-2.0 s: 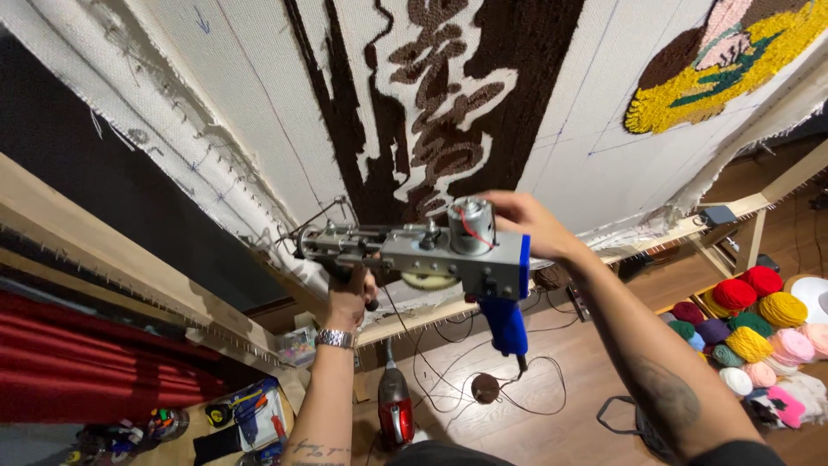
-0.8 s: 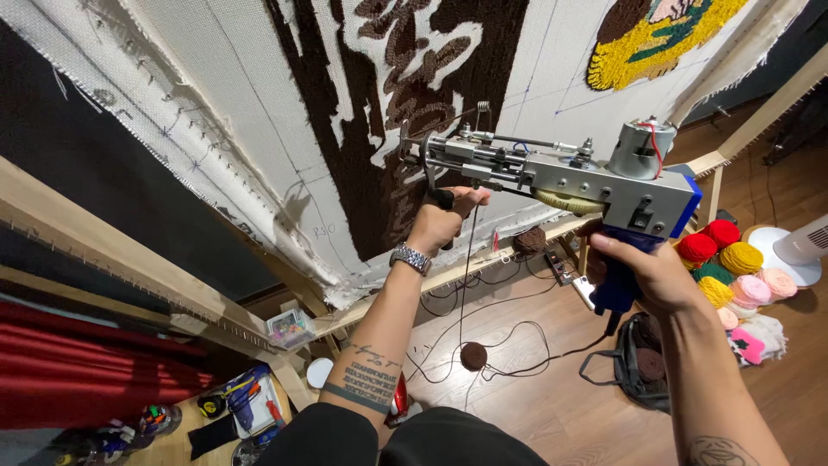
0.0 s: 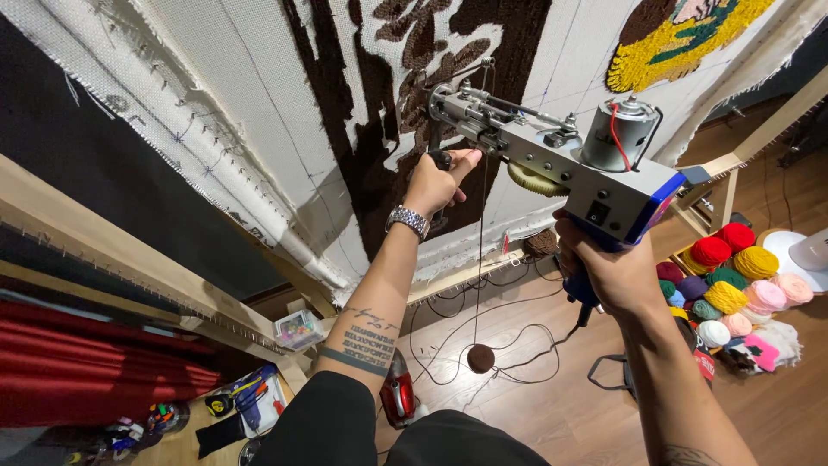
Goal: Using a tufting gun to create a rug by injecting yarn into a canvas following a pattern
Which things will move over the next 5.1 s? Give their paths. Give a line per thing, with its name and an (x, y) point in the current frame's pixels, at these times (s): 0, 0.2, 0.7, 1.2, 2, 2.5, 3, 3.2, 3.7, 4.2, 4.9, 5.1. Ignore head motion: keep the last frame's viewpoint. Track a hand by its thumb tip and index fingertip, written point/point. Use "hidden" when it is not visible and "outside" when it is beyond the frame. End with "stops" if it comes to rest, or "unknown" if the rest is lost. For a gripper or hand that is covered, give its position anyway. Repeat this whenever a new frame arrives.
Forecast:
silver and blue tufting gun: (550, 166) (548, 162) (534, 152) (529, 154) (491, 149) (489, 144) (489, 144) (491, 140) (498, 134) (545, 152) (560, 164) (570, 159)
left hand: (478, 157)/(474, 154) (477, 155)/(472, 153) (469, 148)/(466, 146) (467, 151)/(463, 147) (442, 136)/(436, 131) (440, 136)/(441, 136) (435, 128)/(438, 125) (436, 125)/(433, 119) (441, 117)/(440, 114) (484, 152)/(481, 146) (491, 178)/(489, 180) (466, 151)/(467, 141)
right hand: (556, 228)/(565, 241) (551, 224)/(562, 237) (542, 207)/(550, 222) (541, 212)/(546, 232) (496, 202)/(501, 204) (497, 193)/(499, 197) (488, 201)/(493, 203) (497, 197)/(503, 200) (502, 194)/(503, 189) (556, 222)/(559, 215) (582, 230)/(585, 215) (586, 227)/(581, 207)

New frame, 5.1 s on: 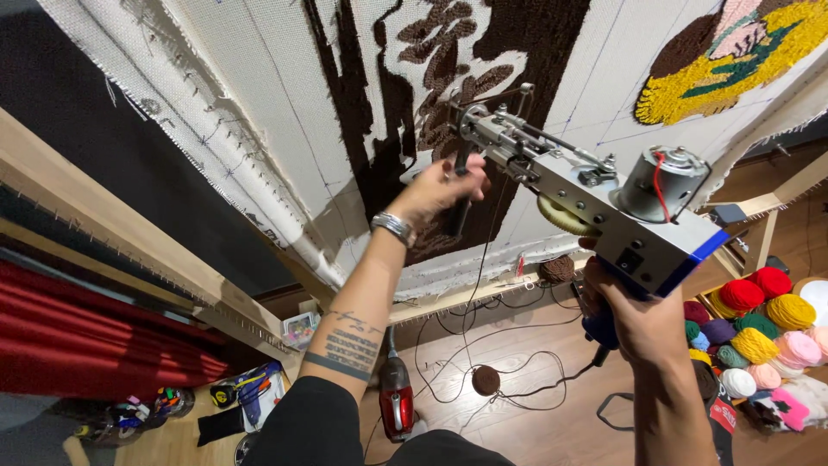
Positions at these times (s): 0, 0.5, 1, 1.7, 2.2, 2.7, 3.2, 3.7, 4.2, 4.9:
silver and blue tufting gun: (580, 195) (608, 194) (594, 194) (593, 196) (597, 199) (576, 190) (560, 184) (552, 184) (541, 177) (508, 180)
left hand: (478, 177)/(481, 165) (464, 146)/(472, 153) (429, 112)/(440, 78) (427, 110)/(434, 72) (449, 144)/(447, 136) (497, 182)/(507, 186) (494, 177)/(497, 175) (492, 178)/(491, 174) (486, 171)/(484, 169) (458, 164)/(455, 156)
right hand: (591, 267)/(588, 245) (615, 270)/(606, 245) (603, 270)/(612, 265) (602, 275)/(604, 269) (608, 278)/(612, 274) (583, 265)/(575, 237) (557, 250)/(569, 264) (554, 246)/(562, 261) (547, 240)/(558, 257) (509, 240)/(514, 235)

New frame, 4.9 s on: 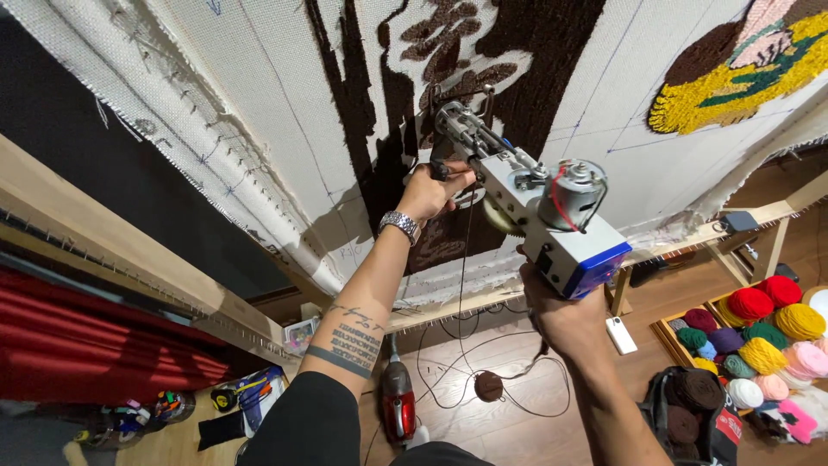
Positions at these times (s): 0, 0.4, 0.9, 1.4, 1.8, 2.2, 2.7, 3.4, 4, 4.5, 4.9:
silver and blue tufting gun: (521, 201) (523, 196) (520, 186) (533, 185) (593, 209) (625, 212) (591, 215) (590, 207) (590, 210) (575, 202) (563, 197)
left hand: (467, 179)/(464, 171) (466, 176)/(461, 163) (466, 165)/(460, 150) (477, 160)/(467, 147) (516, 196)/(517, 188) (529, 201)/(530, 201) (513, 221)/(512, 223) (502, 218)/(499, 227) (489, 229)/(477, 231) (500, 215)/(495, 211) (500, 211)/(498, 205)
right hand: (525, 270)/(530, 265) (525, 271)/(530, 263) (523, 257)/(527, 252) (532, 247)/(539, 249) (598, 285)/(610, 296) (638, 306)/(624, 267) (610, 294)/(599, 270) (598, 287)/(588, 260) (600, 289)/(588, 256) (586, 275)/(575, 250) (574, 268)/(572, 248)

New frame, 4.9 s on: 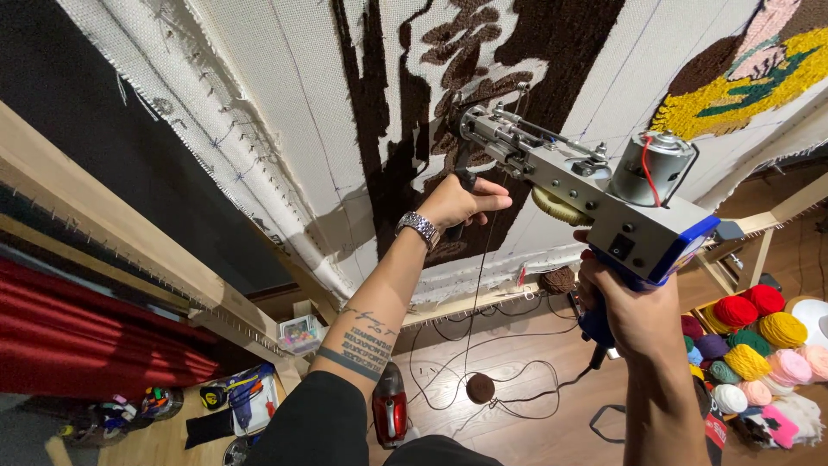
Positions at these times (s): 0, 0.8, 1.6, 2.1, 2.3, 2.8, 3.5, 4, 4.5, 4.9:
silver and blue tufting gun: (573, 189) (546, 180) (530, 184) (536, 179) (529, 186) (532, 186) (533, 183) (531, 175) (540, 168) (566, 176)
left hand: (509, 203)/(506, 198) (494, 183)/(490, 173) (478, 173)/(472, 172) (480, 170)/(471, 166) (479, 170)/(473, 167) (470, 169)/(471, 159) (481, 161)/(445, 181) (482, 151)/(447, 179) (485, 142)/(462, 164) (506, 165)/(500, 158)
right hand: (585, 256)/(583, 238) (561, 254)/(567, 249) (533, 242)/(535, 234) (538, 239)/(539, 245) (534, 257)/(549, 236) (538, 255)/(538, 246) (537, 251)/(535, 248) (536, 250)/(535, 242) (546, 243)/(546, 235) (569, 250)/(575, 245)

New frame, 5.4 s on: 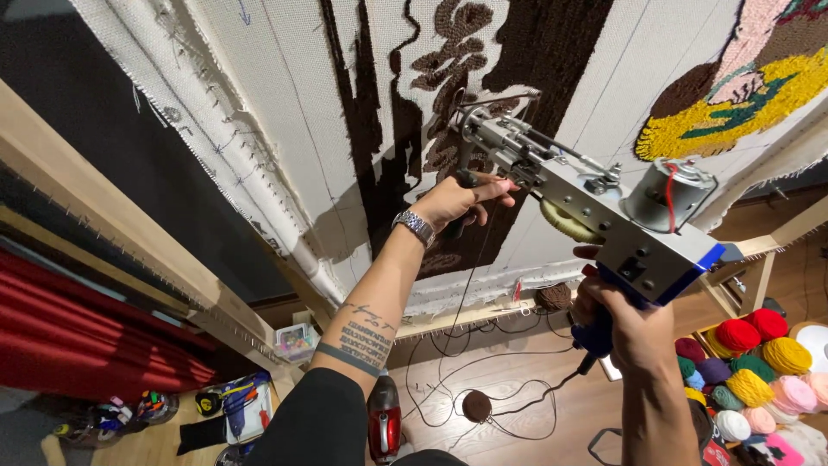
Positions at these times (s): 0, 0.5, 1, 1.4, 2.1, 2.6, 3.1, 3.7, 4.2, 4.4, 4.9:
silver and blue tufting gun: (582, 203) (601, 214) (572, 204) (557, 193) (579, 204) (570, 200) (566, 197) (527, 186) (521, 187) (523, 182) (529, 177)
left hand: (508, 186)/(508, 186) (519, 205)/(520, 210) (500, 212)/(502, 218) (493, 203)/(496, 211) (487, 221)/(491, 225) (494, 213)/(480, 220) (496, 211)/(482, 220) (480, 193)/(474, 197) (479, 186)/(478, 187) (480, 180)/(475, 175) (486, 168)/(481, 161)
right hand: (582, 279)/(583, 279) (607, 294)/(593, 262) (579, 278)/(571, 258) (569, 265)/(560, 246) (588, 276)/(575, 257) (579, 273)/(565, 247) (573, 271)/(562, 243) (530, 256)/(531, 247) (517, 253)/(515, 250) (519, 250)/(515, 243) (522, 246)/(519, 234)

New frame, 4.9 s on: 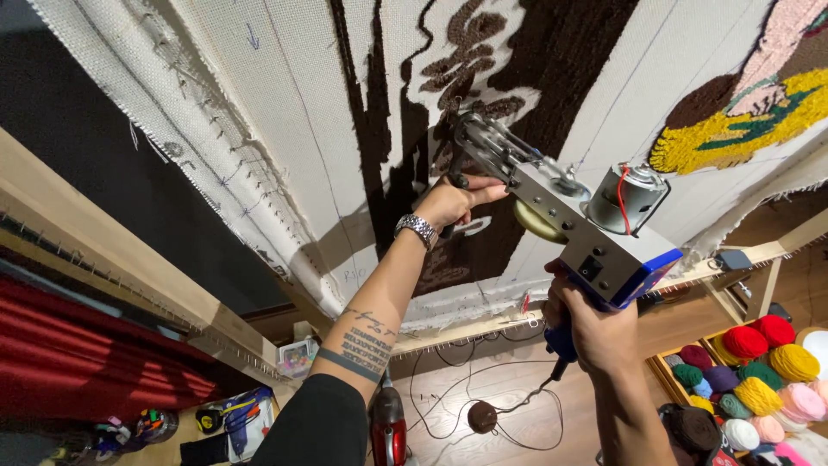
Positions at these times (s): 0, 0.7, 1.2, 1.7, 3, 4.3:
silver and blue tufting gun: (554, 205) (631, 253) (587, 256) (435, 292) (422, 294) (423, 296)
left hand: (504, 191)/(497, 181) (546, 240)/(550, 235) (479, 241)/(485, 244) (403, 253)/(403, 272) (354, 304)/(355, 318) (349, 308)/(350, 319)
right hand: (553, 286)/(549, 273) (641, 345)/(629, 316) (648, 334)/(611, 319) (477, 164)/(479, 145) (467, 152)/(472, 154) (466, 163)/(469, 166)

